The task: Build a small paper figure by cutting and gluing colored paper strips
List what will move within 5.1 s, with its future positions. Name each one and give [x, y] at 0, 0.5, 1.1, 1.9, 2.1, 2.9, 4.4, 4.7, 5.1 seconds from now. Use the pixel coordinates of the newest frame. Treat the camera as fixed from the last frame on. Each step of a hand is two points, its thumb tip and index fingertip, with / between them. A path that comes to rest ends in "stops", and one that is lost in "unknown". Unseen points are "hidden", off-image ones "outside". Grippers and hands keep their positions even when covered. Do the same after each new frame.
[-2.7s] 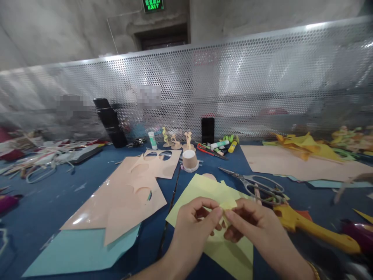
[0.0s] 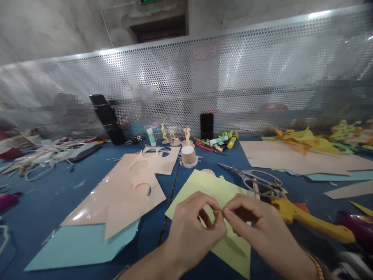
pale yellow folded paper strip: [223, 214] [224, 213] [226, 206] [224, 206] [224, 205] [226, 210] [226, 212] [223, 209] [226, 210]
left hand: [220, 215]/[220, 216] [223, 207]/[222, 212] [226, 203]/[223, 204] [222, 201]/[220, 206] [221, 200]/[218, 206] [226, 206]/[222, 214] [225, 207]/[224, 214] [223, 204]/[221, 210] [226, 206]/[224, 213]
right hand: [224, 210]/[225, 221] [222, 205]/[226, 216] [224, 200]/[227, 209] [226, 198]/[229, 211] [232, 194]/[231, 209] [226, 203]/[227, 206] [225, 201]/[223, 212] [225, 200]/[220, 207] [225, 200]/[224, 209]

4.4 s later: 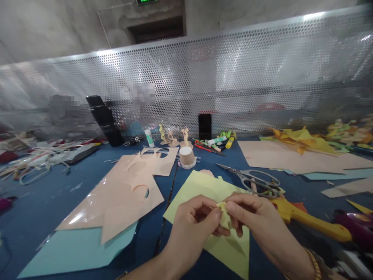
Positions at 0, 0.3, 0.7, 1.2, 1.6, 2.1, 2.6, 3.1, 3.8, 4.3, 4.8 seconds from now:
pale yellow folded paper strip: [224, 213] [221, 210] [224, 211] [222, 210] [223, 210] [224, 210] [224, 210] [221, 207] [227, 199] stops
left hand: [223, 209]/[222, 215] [221, 205]/[219, 211] [224, 207]/[222, 214] [223, 205]/[221, 210] [223, 205]/[222, 213] [221, 201]/[225, 217] [223, 202]/[222, 220] [219, 200]/[217, 210] [225, 214]/[222, 216] [224, 212]/[220, 208] [223, 209]/[220, 210]
right hand: [223, 203]/[221, 213] [222, 201]/[218, 208] [223, 201]/[223, 210] [227, 194]/[229, 214] [222, 199]/[224, 213] [224, 198]/[228, 212] [221, 201]/[228, 215] [232, 211]/[224, 214] [223, 206]/[231, 213] [224, 203]/[225, 205] [225, 199]/[228, 212]

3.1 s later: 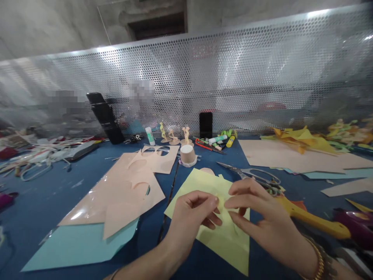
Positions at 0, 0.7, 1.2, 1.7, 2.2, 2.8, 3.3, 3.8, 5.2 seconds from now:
pale yellow folded paper strip: [222, 205] [229, 196] [227, 195] [227, 196] [226, 200] [226, 200] [228, 198] [230, 196] [233, 202]
left hand: [220, 197]/[219, 207] [226, 211]/[223, 213] [225, 209]/[221, 205] [224, 206]/[221, 207] [228, 208]/[219, 198] [228, 208]/[224, 202] [225, 211]/[223, 205] [228, 213]/[220, 196] [227, 214]/[220, 195]
right hand: [233, 208]/[225, 211] [224, 203]/[232, 210] [225, 200]/[226, 202] [226, 197]/[229, 209] [224, 197]/[231, 212] [227, 196]/[234, 213] [226, 198]/[230, 206] [225, 198]/[236, 211] [227, 197]/[240, 217]

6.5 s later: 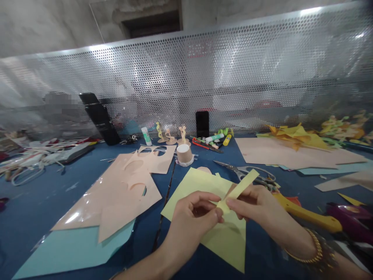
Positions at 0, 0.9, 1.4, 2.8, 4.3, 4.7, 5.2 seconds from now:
left hand: [223, 211]/[220, 203] [225, 214]/[223, 203] [223, 212]/[223, 211] [221, 207]/[219, 200] [220, 201]/[217, 201] [220, 204]/[218, 205] [226, 209]/[220, 209]
right hand: [222, 201]/[226, 209] [222, 199]/[234, 215] [223, 211]/[229, 218] [223, 198]/[226, 202] [223, 196]/[229, 201] [222, 197]/[231, 200] [222, 198]/[230, 204]

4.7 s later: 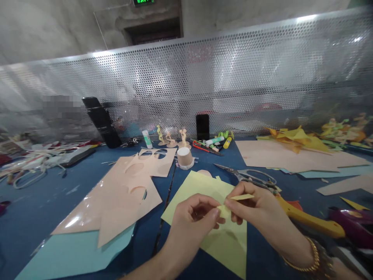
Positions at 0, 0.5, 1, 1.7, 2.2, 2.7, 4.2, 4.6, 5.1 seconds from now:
pale yellow folded paper strip: [226, 208] [225, 208] [222, 202] [221, 210] [219, 208] [220, 210] [218, 203] [218, 202] [220, 200]
left hand: [220, 209]/[219, 209] [227, 214]/[221, 213] [222, 208]/[216, 208] [224, 210]/[222, 206] [219, 203]/[215, 208] [216, 200]/[216, 208] [218, 200]/[221, 209] [219, 204]/[221, 210] [216, 204]/[219, 206]
right hand: [223, 202]/[231, 205] [222, 203]/[231, 208] [241, 202]/[228, 204] [225, 207]/[220, 213] [220, 212]/[219, 215] [218, 206]/[226, 223] [219, 205]/[218, 208] [218, 206]/[219, 210] [220, 202]/[220, 196]

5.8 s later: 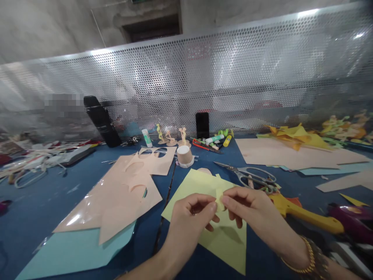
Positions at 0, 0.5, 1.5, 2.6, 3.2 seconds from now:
left hand: [217, 203]/[218, 205] [220, 203]/[216, 205] [219, 203]/[217, 209] [218, 199]/[219, 207] [221, 205]/[220, 213]
right hand: [220, 198]/[219, 206] [221, 198]/[219, 207] [231, 193]/[226, 191] [222, 196]/[223, 211] [222, 202]/[221, 210]

